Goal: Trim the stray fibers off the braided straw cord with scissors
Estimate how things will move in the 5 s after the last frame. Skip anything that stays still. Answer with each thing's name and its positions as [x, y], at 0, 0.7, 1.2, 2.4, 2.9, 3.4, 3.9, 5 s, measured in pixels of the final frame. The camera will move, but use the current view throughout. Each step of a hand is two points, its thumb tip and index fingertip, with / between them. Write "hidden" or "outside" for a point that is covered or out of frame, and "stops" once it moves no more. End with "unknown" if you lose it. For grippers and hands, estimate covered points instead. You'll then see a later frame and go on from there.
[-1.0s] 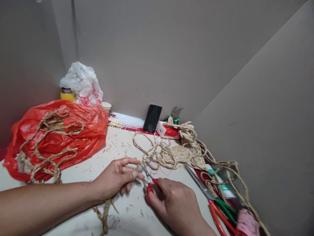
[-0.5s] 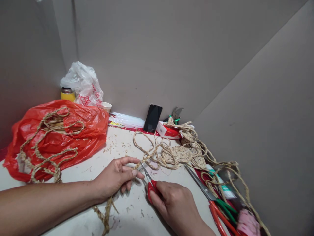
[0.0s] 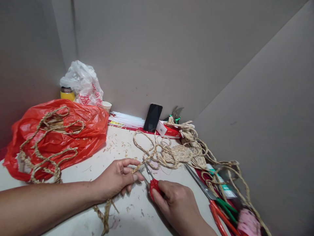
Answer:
small red-handled scissors: [152, 180] [155, 187] [165, 176] [151, 185] [157, 177] [159, 178] [154, 183] [152, 191]
left hand: [142, 174]/[140, 165] [140, 171]/[143, 182] [139, 170]/[139, 172] [139, 171]/[142, 168] [137, 168]/[139, 167] [139, 167]/[140, 166] [140, 168]/[135, 168] [141, 175]/[137, 175]
right hand: [154, 187]/[161, 199] [147, 197]/[168, 207] [156, 180]/[175, 193] [156, 192]/[164, 204] [158, 188]/[171, 202] [158, 188]/[172, 201] [157, 193]/[168, 206] [156, 198]/[164, 205]

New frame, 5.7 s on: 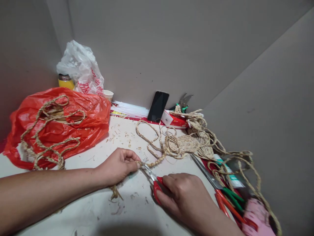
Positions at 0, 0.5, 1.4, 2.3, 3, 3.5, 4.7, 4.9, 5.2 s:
small red-handled scissors: [154, 180] [154, 179] hidden [243, 120] outside [191, 135] [164, 141] [164, 140] [172, 136]
braided straw cord: [141, 164] [141, 164] [157, 147] [200, 126] [198, 111] [148, 161] [146, 158] [146, 160] [141, 156]
left hand: [144, 167]/[140, 167] [143, 164]/[139, 164] [161, 150]/[162, 150] [203, 129]/[184, 135] [89, 100]/[96, 103] [71, 145]/[88, 123] [149, 165]/[145, 162] [149, 166]/[144, 167] [142, 160]/[140, 161]

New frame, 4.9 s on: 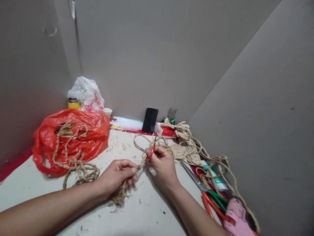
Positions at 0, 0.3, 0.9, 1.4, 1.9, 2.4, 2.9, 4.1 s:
small red-handled scissors: [153, 149] [159, 145] [147, 181] [147, 182] stops
left hand: [141, 169]/[138, 172] [136, 165]/[135, 167] [139, 169]/[137, 168] [139, 172]/[137, 169] stops
right hand: [145, 149]/[150, 156] [151, 151]/[158, 159] [150, 186]/[156, 188] [150, 188]/[156, 191] [150, 190]/[158, 196] [151, 188]/[161, 198] [150, 189]/[158, 197] [153, 189]/[163, 198]

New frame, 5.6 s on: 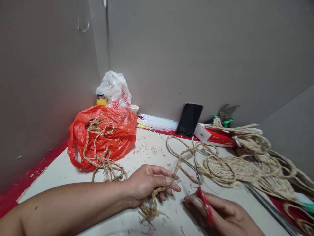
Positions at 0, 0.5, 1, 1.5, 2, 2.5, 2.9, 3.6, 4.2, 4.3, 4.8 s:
small red-handled scissors: hidden [209, 186] [217, 190] [225, 192] [221, 187] [195, 198] [191, 197] [189, 199] [192, 199] [197, 198] [211, 187]
braided straw cord: [174, 176] [186, 199] [194, 211] [192, 207] [196, 206] [176, 176] [175, 175] [176, 175] [175, 175] [175, 176] [189, 202]
left hand: [178, 181]/[174, 179] [189, 203]/[186, 197] [191, 233]/[190, 213] [163, 213]/[174, 217] [192, 212]/[193, 218] [176, 177]/[177, 179] [175, 176]/[174, 176] [180, 184]/[174, 181] [177, 180]/[174, 178] [177, 179]/[174, 177] [191, 217]/[199, 202]

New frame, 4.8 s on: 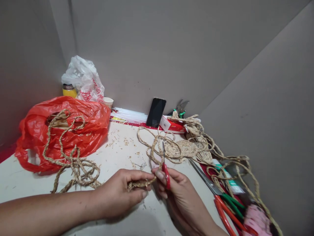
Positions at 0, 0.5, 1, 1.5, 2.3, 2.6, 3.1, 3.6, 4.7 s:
small red-handled scissors: [164, 167] [194, 158] [182, 168] [178, 166] [154, 177] [154, 178] [152, 178] [153, 179] [151, 180]
braided straw cord: [149, 182] [156, 173] [154, 180] [155, 181] [140, 160] [141, 161] [141, 161] [140, 161] [140, 164]
left hand: [149, 194]/[157, 180] [145, 174]/[148, 178] [150, 192]/[152, 174] [152, 185]/[152, 185] [142, 163]/[141, 162] [143, 166]/[142, 163] [142, 166]/[142, 163] [143, 164]/[141, 163] [141, 169]/[141, 169]
right hand: [156, 171]/[156, 179] [181, 161]/[182, 173] [167, 175]/[168, 180] [162, 169]/[167, 180] [160, 186]/[167, 192] [159, 187]/[166, 193] [157, 188]/[165, 198] [157, 188]/[167, 202] [156, 192]/[166, 201]

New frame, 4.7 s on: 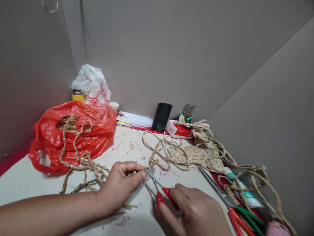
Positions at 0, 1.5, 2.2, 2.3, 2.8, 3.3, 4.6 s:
small red-handled scissors: [158, 187] [170, 174] [182, 172] [182, 171] [183, 175] [163, 184] [160, 182]
braided straw cord: [147, 169] [153, 175] [163, 187] [163, 188] [163, 190] [147, 166] [144, 167]
left hand: [148, 174]/[148, 175] [150, 176]/[154, 178] [163, 197]/[156, 200] [164, 197]/[158, 205] [160, 195]/[163, 209] [151, 173]/[146, 174] [148, 171]/[147, 166]
right hand: [164, 199]/[174, 210] [162, 179]/[161, 194] [171, 178]/[174, 190] [172, 177]/[176, 190] [166, 182]/[166, 184] [165, 191]/[175, 206] [164, 191]/[173, 200]

